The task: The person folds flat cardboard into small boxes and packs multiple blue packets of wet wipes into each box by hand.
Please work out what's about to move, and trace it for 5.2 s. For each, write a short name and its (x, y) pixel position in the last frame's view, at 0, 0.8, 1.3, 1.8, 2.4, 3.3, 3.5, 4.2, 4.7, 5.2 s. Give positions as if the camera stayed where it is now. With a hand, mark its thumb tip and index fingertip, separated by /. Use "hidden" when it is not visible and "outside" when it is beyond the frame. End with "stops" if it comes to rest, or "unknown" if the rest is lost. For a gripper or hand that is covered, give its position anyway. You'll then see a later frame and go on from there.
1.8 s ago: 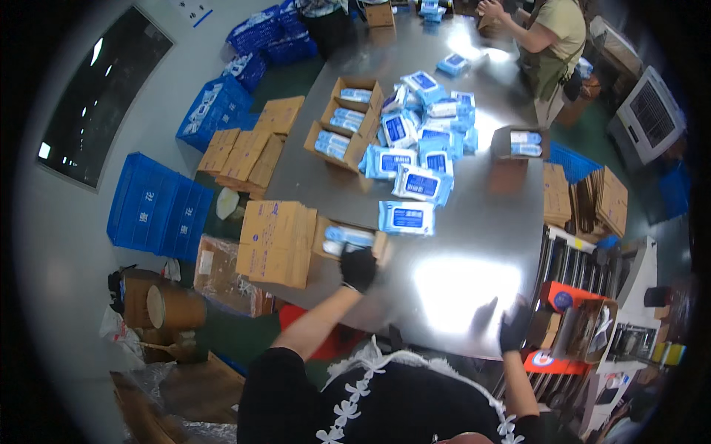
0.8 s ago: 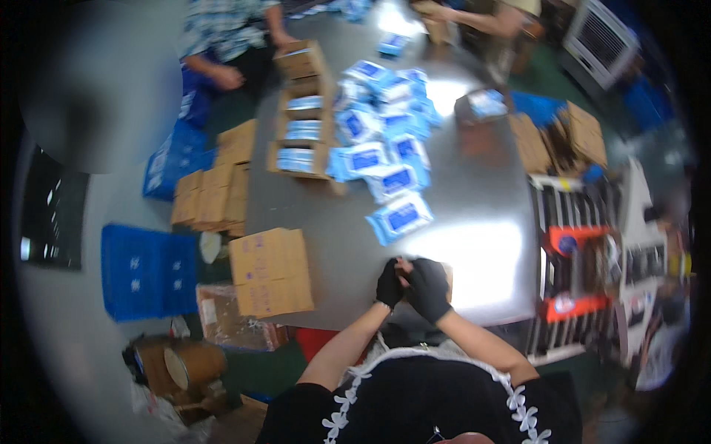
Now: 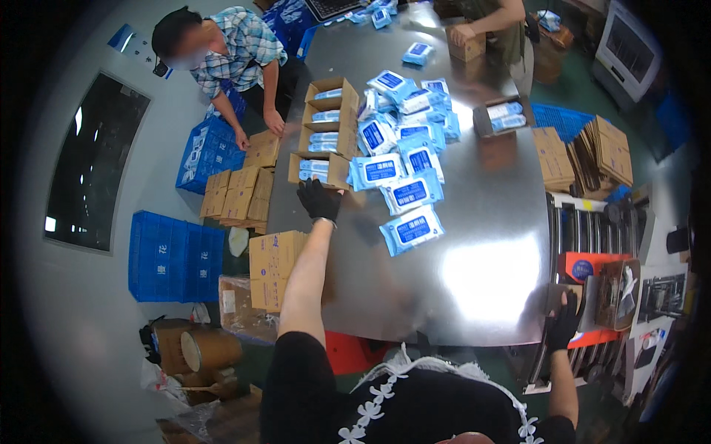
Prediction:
small cardboard box of wipes: (317, 171) (377, 294) (386, 275) (522, 309) (571, 302) hidden hidden hidden hidden hidden
small cardboard box of wipes: (324, 142) (324, 142) (324, 142) (324, 142) (327, 148) (397, 301) (401, 296) (496, 301) (574, 300) hidden
small cardboard box of wipes: (502, 118) (502, 118) (502, 118) (502, 118) (502, 118) (502, 118) (502, 118) (502, 118) (502, 120) (497, 272)
left hand: (338, 190)/(321, 180) (366, 303)/(357, 297) (386, 275)/(368, 251) (489, 315)/(498, 288) (349, 149)/(342, 151) (404, 325)/(400, 311) (392, 317)/(390, 296) (469, 305)/(463, 284) (488, 139)/(480, 134) (465, 302)/(460, 295)
right hand: (557, 313)/(566, 292) (411, 304)/(418, 309) (395, 290)/(406, 286) (485, 311)/(503, 289) (541, 338)/(555, 324) (405, 323)/(417, 316) (408, 316)/(421, 305) (475, 274)/(489, 260) (543, 304)/(545, 290) (479, 307)/(492, 287)

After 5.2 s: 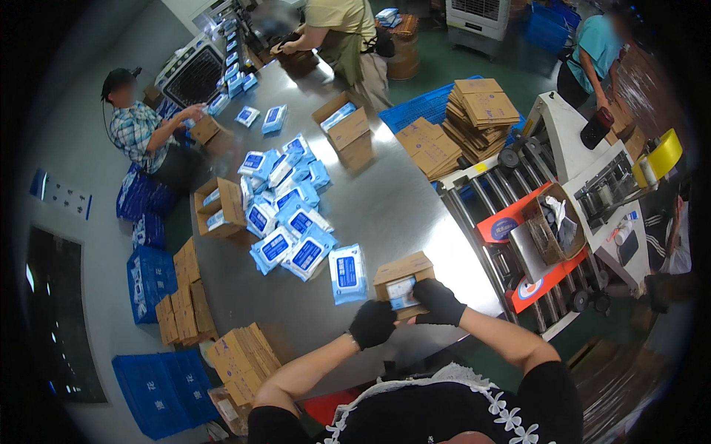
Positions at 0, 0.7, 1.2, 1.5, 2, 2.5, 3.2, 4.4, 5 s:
small cardboard box of wipes: (404, 287) (396, 247) (398, 246) (408, 275) (476, 274) (502, 271) hidden hidden hidden
small cardboard box of wipes: (220, 220) (220, 220) (220, 220) (220, 220) (220, 220) (282, 315) (354, 326) hidden hidden
small cardboard box of wipes: (213, 196) (213, 196) (213, 196) (213, 196) (213, 196) (213, 196) (213, 196) (305, 342) (333, 340)
left hand: (397, 324)/(390, 320) (395, 282)/(396, 273) (375, 224)/(373, 218) (390, 251)/(389, 256) (308, 301)/(295, 290) (301, 320)/(302, 323) (350, 332)/(321, 311) (344, 353)/(340, 352) (336, 344)/(313, 329)
right hand: (413, 321)/(416, 298) (389, 270)/(378, 241) (400, 274)/(381, 263) (415, 296)/(391, 273) (484, 290)/(474, 266) (428, 336)/(433, 311) (360, 340)/(367, 329) (366, 356)/(373, 344) (347, 346)/(348, 335)

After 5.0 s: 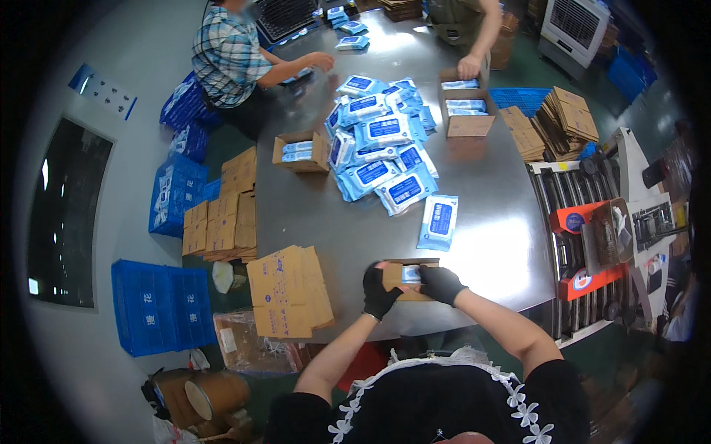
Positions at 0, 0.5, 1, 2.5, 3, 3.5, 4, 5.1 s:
small cardboard box of wipes: (410, 279) (534, 267) (576, 250) hidden hidden hidden hidden hidden
small cardboard box of wipes: (468, 113) (468, 113) (473, 130) hidden hidden hidden hidden hidden
small cardboard box of wipes: (460, 87) (460, 87) (460, 87) (478, 110) (527, 251) (533, 271) (564, 259) hidden
left hand: (403, 286)/(386, 264) (481, 270)/(477, 245) (458, 152)/(456, 152) (442, 127)/(437, 131) (485, 274)/(481, 264) (480, 284)/(483, 265) (402, 297)/(394, 286) (395, 286)/(383, 267)
right hand: (418, 290)/(420, 279) (501, 282)/(506, 258) (550, 253)/(560, 232) (552, 258)/(552, 239) (492, 280)/(492, 267) (484, 268)/(489, 251) (548, 251)/(548, 241) (394, 305)/(401, 300)

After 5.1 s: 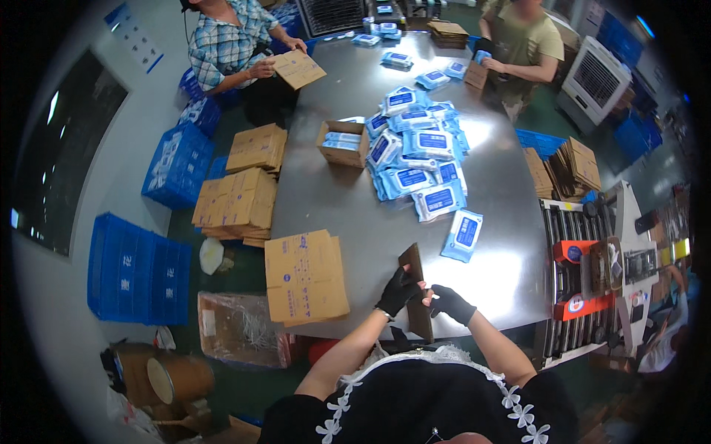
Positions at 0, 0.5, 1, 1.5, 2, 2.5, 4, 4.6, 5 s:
folding cardboard box: (417, 292) (416, 278) (425, 275) (417, 285) (418, 295) (422, 291) (463, 273) (563, 279) hidden
folding cardboard box: hidden hidden hidden hidden hidden hidden (328, 267) (328, 267) (306, 279)
blue wet wipe packet: (462, 235) (462, 235) (462, 235) (462, 235) (454, 240) (437, 218) hidden hidden hidden
left hand: (421, 284)/(408, 266) (405, 262)/(402, 251) (426, 301)/(419, 261) (399, 293)/(397, 292) (393, 294)/(387, 290) (398, 293)/(389, 286) (461, 283)/(454, 268) (388, 278)/(378, 263) (289, 296)/(267, 284)
right hand: (422, 301)/(426, 297) (432, 281)/(429, 267) (442, 250)/(439, 255) (398, 318)/(399, 308) (456, 235)/(473, 241) (441, 223)/(431, 208) (464, 268)/(467, 259) (546, 277)/(548, 262) (338, 286)/(340, 274)

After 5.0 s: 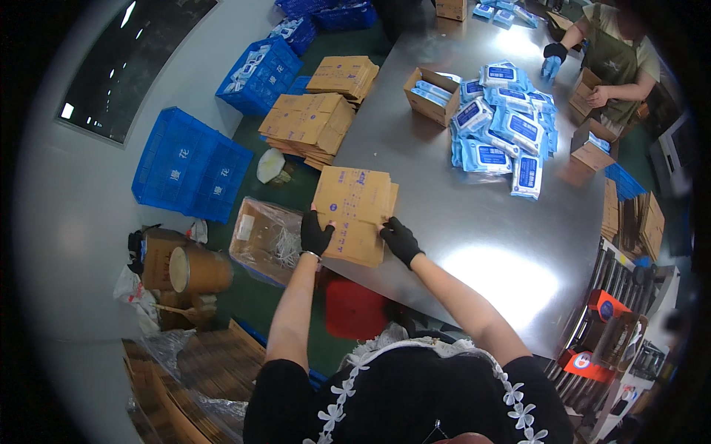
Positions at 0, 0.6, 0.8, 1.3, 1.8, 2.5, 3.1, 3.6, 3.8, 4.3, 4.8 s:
folding cardboard box: (351, 214) (490, 272) (500, 282) (514, 272) (513, 252) (465, 240) (473, 232) (488, 242) (497, 254) (514, 272) (547, 303)
bunch of blue wet wipe packets: hidden hidden (527, 130) (527, 130) (527, 130) (527, 130) (529, 128) (505, 205) (497, 255) (502, 271) hidden
left hand: (330, 224)/(313, 206) (486, 268)/(478, 247) (491, 272)/(489, 254) (493, 243)/(496, 235) (490, 271)/(493, 222) (435, 235)/(432, 225) (441, 240)/(442, 228) (462, 229)/(461, 225) (480, 243)/(481, 239) (487, 258)/(483, 254) (512, 277)/(515, 276)
right hand: (381, 232)/(387, 222) (476, 276)/(485, 269) (483, 289)/(488, 289) (499, 284)/(506, 269) (528, 248)/(519, 251) (473, 179)/(474, 169) (530, 130)/(530, 125) (506, 211)/(509, 190) (496, 275)/(505, 253) (494, 303)/(510, 294) (519, 265)/(525, 257)

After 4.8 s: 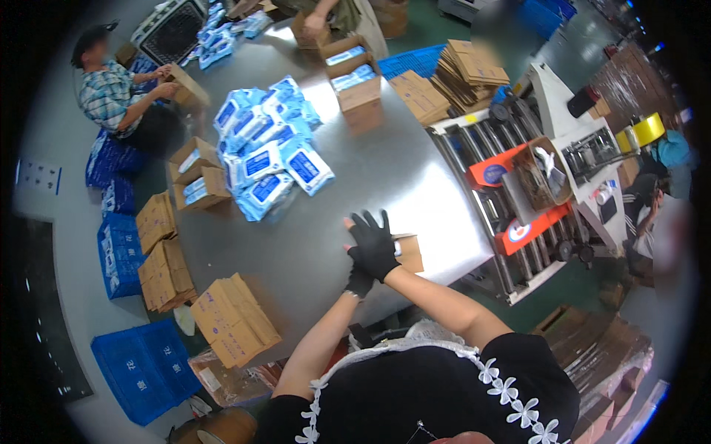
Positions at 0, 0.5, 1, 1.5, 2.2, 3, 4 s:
folding cardboard box: (398, 254) (480, 208) hidden hidden hidden hidden hidden
folding cardboard box: (234, 320) (234, 320) (234, 320) (331, 281) (332, 262) (313, 271) (332, 267)
bunch of blue wet wipe packets: (265, 193) (265, 193) (265, 193) (265, 193) (265, 193) (265, 193) (275, 228)
left hand: (373, 248)/(380, 241) (308, 291)/(294, 279) (236, 338)/(216, 340) (332, 276)/(315, 260) (332, 266)/(314, 246) (300, 284)/(292, 280) (314, 276)/(309, 274)
right hand: (352, 247)/(353, 235) (476, 207)/(466, 194) (254, 315)/(259, 305) (331, 290)/(333, 281) (331, 234)/(332, 227) (306, 308)/(307, 299) (287, 230)/(272, 207)

